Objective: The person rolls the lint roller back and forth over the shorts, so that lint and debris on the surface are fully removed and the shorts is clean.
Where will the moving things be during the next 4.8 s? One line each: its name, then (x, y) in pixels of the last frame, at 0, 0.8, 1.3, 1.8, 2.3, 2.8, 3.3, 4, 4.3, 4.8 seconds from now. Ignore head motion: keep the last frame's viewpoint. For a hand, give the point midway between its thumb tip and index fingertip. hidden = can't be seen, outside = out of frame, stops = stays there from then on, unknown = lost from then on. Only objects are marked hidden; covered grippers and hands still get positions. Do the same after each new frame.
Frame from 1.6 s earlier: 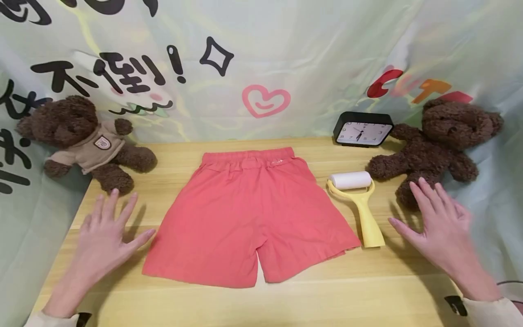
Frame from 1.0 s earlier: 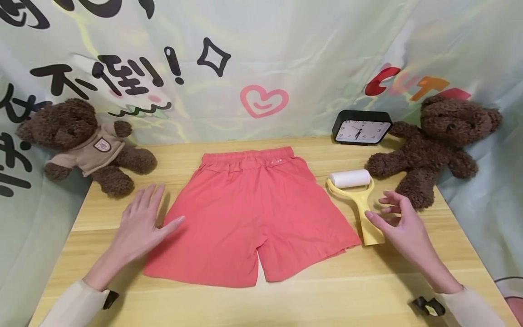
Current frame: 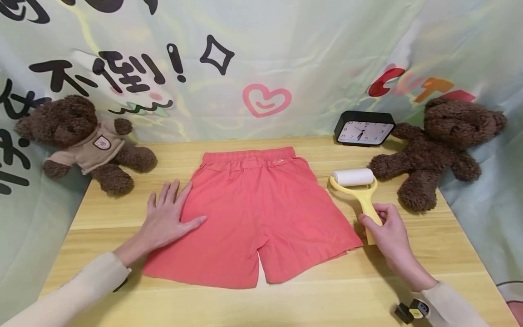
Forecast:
yellow lint roller with white roll: (360, 194) (301, 158) (239, 156) (211, 159) (213, 162) (223, 161) (244, 160) (273, 158) (289, 157) (317, 157)
right hand: (372, 212) (316, 171) (258, 163) (227, 166) (228, 170) (238, 168) (260, 166) (289, 161) (306, 159) (336, 160)

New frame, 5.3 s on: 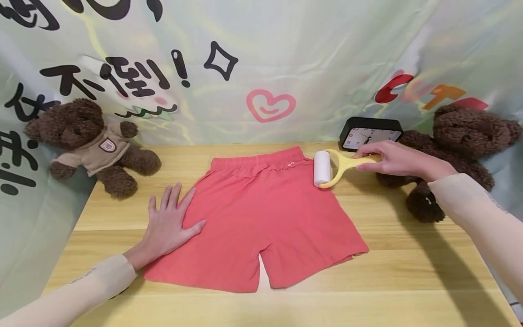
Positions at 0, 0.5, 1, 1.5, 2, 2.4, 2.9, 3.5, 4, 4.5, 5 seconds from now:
yellow lint roller with white roll: (342, 164) (366, 163) (351, 168) (312, 174) (238, 193) (201, 201) (197, 204) (214, 208) (238, 206) (264, 204) (292, 202)
right hand: (361, 167) (387, 168) (372, 172) (331, 182) (256, 202) (217, 206) (211, 209) (230, 213) (256, 210) (282, 208) (309, 205)

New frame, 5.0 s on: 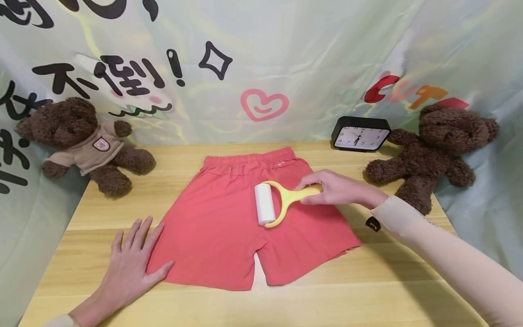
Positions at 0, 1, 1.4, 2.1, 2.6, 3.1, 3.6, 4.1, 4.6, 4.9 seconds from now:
yellow lint roller with white roll: (286, 198) (336, 193) (355, 191) (384, 186) (346, 187) (261, 216) (186, 247) (165, 250) (168, 250) (173, 252)
left hand: (172, 245) (171, 245) (172, 244) (171, 244) (155, 250) (154, 247) (155, 247) (152, 248) (153, 247) (157, 245)
right hand: (303, 201) (356, 195) (375, 194) (405, 190) (367, 195) (279, 226) (205, 255) (183, 258) (188, 262) (195, 264)

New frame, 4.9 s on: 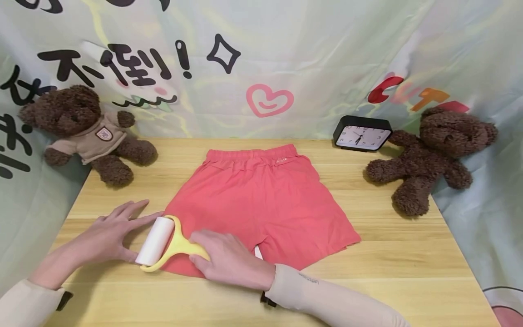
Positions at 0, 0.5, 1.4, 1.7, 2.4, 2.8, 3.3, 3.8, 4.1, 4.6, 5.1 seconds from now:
yellow lint roller with white roll: (176, 243) (190, 246) (198, 247) (198, 247) (218, 248) (237, 248) (269, 243) (288, 241) (303, 238) (322, 235) (347, 231)
right hand: (198, 256) (212, 258) (222, 259) (222, 259) (242, 260) (259, 256) (291, 250) (308, 246) (322, 242) (341, 239) (368, 236)

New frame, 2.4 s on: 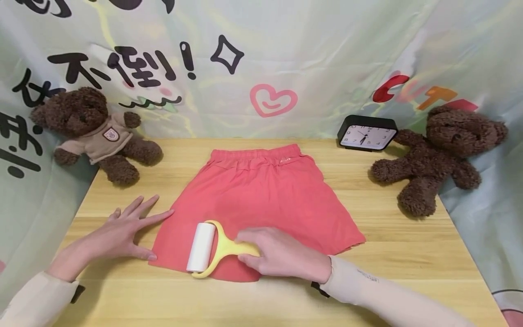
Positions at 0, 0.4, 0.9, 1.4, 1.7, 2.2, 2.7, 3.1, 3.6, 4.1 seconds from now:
yellow lint roller with white roll: (221, 247) (240, 247) (272, 242) (291, 241) (307, 238) (325, 235) (351, 232) (371, 231) (393, 233) (426, 239)
right hand: (246, 259) (262, 255) (294, 250) (311, 246) (325, 242) (345, 239) (372, 237) (394, 236) (420, 238) (453, 245)

